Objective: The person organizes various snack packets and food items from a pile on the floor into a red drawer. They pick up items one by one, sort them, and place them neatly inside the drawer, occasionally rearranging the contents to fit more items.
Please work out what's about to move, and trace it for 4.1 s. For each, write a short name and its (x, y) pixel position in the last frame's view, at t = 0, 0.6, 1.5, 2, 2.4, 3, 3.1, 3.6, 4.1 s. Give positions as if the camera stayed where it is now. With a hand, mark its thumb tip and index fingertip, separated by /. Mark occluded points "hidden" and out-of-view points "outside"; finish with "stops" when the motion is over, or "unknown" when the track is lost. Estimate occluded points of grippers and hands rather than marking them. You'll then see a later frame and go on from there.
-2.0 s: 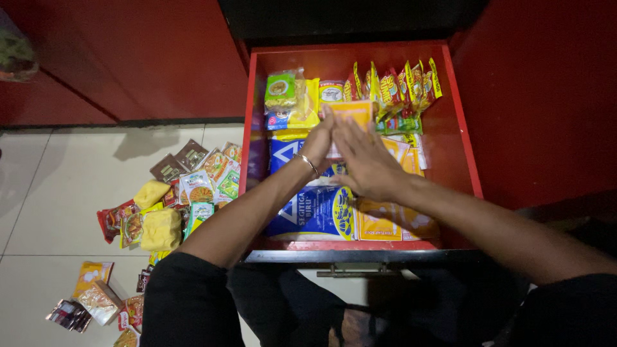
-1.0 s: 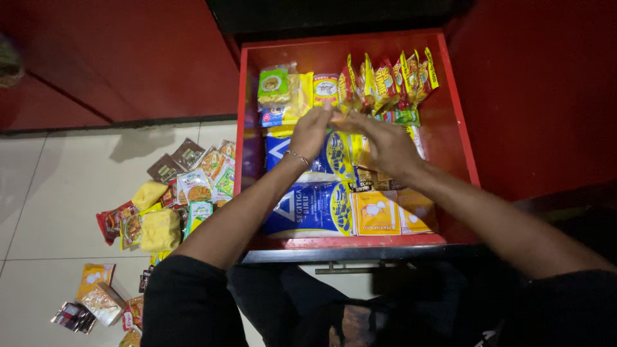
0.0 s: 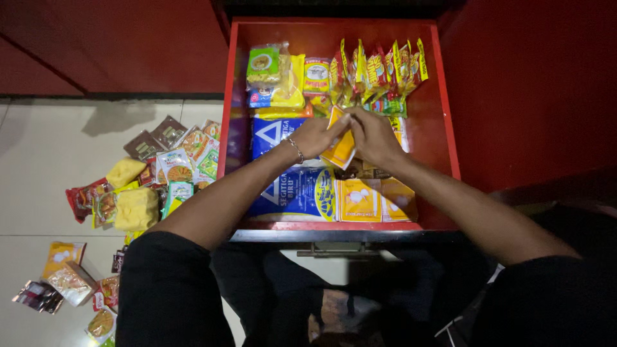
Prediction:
orange sachet bundle: (340, 140) (338, 108) (349, 113) (357, 155) (364, 193) (362, 199) (362, 199) (358, 199) (356, 200)
left hand: (347, 119)/(332, 144) (335, 102)/(338, 103) (334, 115)/(334, 112) (330, 114)/(328, 115) (342, 168)/(341, 165) (344, 184)/(339, 185) (343, 183)/(339, 183) (342, 187)/(338, 183) (340, 190)/(337, 182)
right hand: (351, 120)/(345, 111) (352, 115)/(366, 83) (358, 111)/(362, 95) (359, 147)/(356, 141) (372, 183)/(373, 176) (362, 179)/(363, 172) (366, 177)/(369, 175) (383, 183)/(377, 178) (392, 181)/(383, 181)

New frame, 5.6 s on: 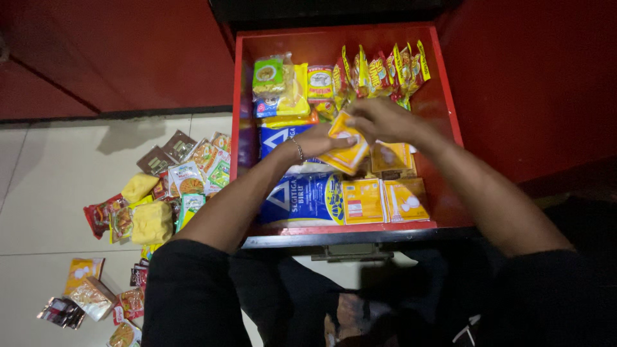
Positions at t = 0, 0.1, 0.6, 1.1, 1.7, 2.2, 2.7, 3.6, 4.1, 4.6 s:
orange sachet bundle: (346, 144) (349, 144) (330, 111) (333, 116) (339, 129) (335, 126) (330, 116) (322, 114) (346, 136) (334, 119)
left hand: (352, 143)/(350, 142) (351, 130)/(355, 135) (314, 98)/(329, 107) (321, 114)/(326, 119) (323, 102)/(347, 110) (329, 102)/(351, 96) (309, 92)/(335, 94) (317, 104)/(316, 104) (336, 114)/(356, 127) (317, 89)/(345, 90)
right hand: (350, 125)/(351, 122) (345, 115)/(344, 102) (339, 121)/(332, 115) (351, 118)/(341, 109) (343, 124)/(343, 95) (330, 139)/(333, 89) (319, 148)/(320, 99) (344, 124)/(325, 114) (344, 110)/(342, 99) (323, 145)/(328, 97)

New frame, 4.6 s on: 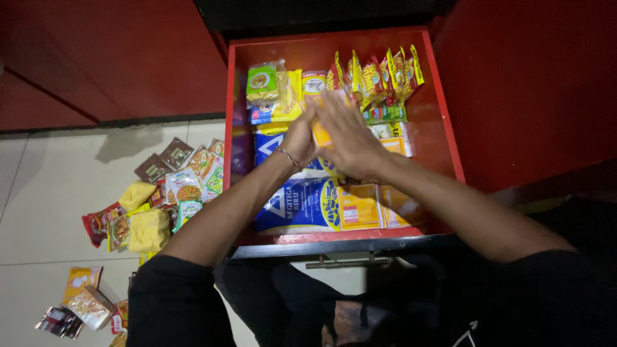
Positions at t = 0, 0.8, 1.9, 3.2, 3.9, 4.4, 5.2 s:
orange sachet bundle: (326, 125) (318, 121) (394, 190) (404, 206) stops
orange sachet bundle: (393, 147) (393, 147) (393, 147) (378, 163) (373, 134) (333, 130) (333, 132)
left hand: (309, 96)/(337, 96) (307, 99)/(321, 118) (342, 196)/(340, 184) (353, 222)/(340, 219) (357, 211)/(334, 217) (327, 116)/(327, 136) (314, 103)/(333, 103)
right hand: (317, 151)/(320, 103) (317, 155)/(314, 117) (402, 169)/(395, 172) (379, 157)/(378, 137) (379, 126)/(381, 119) (344, 125)/(349, 97) (318, 152)/(322, 105)

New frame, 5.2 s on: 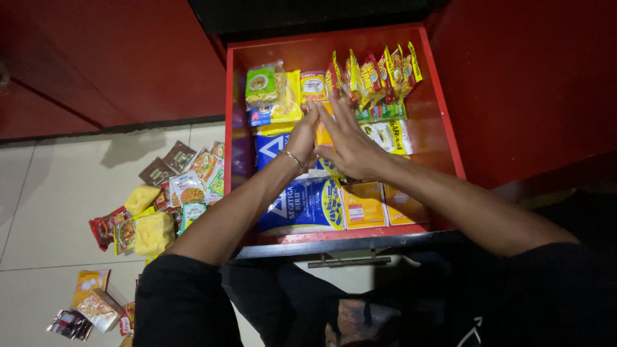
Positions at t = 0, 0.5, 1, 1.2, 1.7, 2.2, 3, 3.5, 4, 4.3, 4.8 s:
orange sachet bundle: (327, 128) (329, 131) (318, 124) (328, 137) (319, 116) (316, 129) (334, 132) (342, 146) (317, 113) (319, 109) (335, 130)
left hand: (312, 102)/(332, 101) (320, 105)/(330, 118) (298, 97)/(330, 100) (314, 101)/(338, 101) (295, 96)/(318, 98) (295, 99)/(323, 104) (314, 104)/(340, 106) (322, 109)/(346, 116) (291, 98)/(316, 102) (295, 98)/(315, 109) (316, 108)/(332, 114)
right hand: (317, 151)/(320, 103) (324, 144)/(325, 97) (314, 156)/(315, 105) (317, 153)/(318, 102) (309, 171)/(307, 116) (325, 139)/(308, 121) (324, 127)/(328, 87) (321, 140)/(323, 90) (307, 167)/(303, 120) (311, 143)/(300, 121) (341, 243)/(306, 253)

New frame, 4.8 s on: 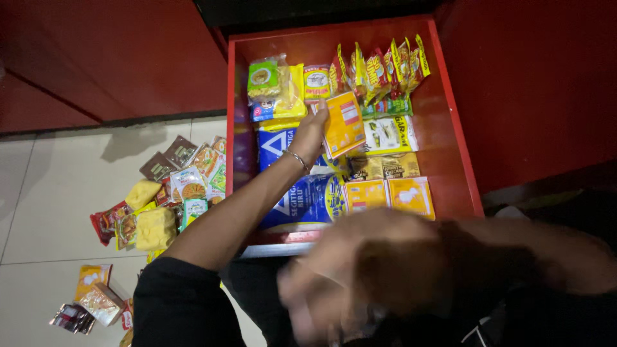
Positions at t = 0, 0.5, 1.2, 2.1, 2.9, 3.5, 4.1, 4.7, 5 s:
orange sachet bundle: (342, 124) (341, 126) (345, 120) (405, 184) (411, 195) (413, 196) (413, 200) stops
left hand: (323, 101)/(340, 108) (325, 101)/(344, 113) (345, 126)/(342, 109) (352, 190)/(347, 181) (349, 211)/(333, 212) (355, 215)/(338, 218) (353, 221)/(343, 225) stops
right hand: (350, 243)/(314, 252) (455, 346)/(401, 334) (349, 103)/(347, 64) (412, 162)/(406, 160) (407, 181)/(404, 166) (398, 183)/(396, 173) (401, 192)/(396, 183) stops

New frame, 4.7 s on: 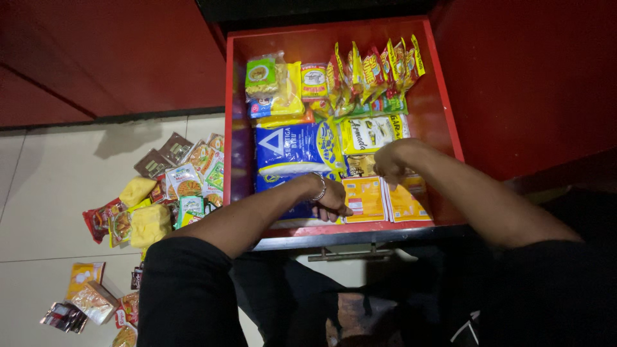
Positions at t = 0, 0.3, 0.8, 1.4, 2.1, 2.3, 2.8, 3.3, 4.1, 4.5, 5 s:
right hand: (396, 190)/(388, 179) (399, 187)/(389, 177) (395, 180)/(388, 177) (393, 175)/(384, 176) stops

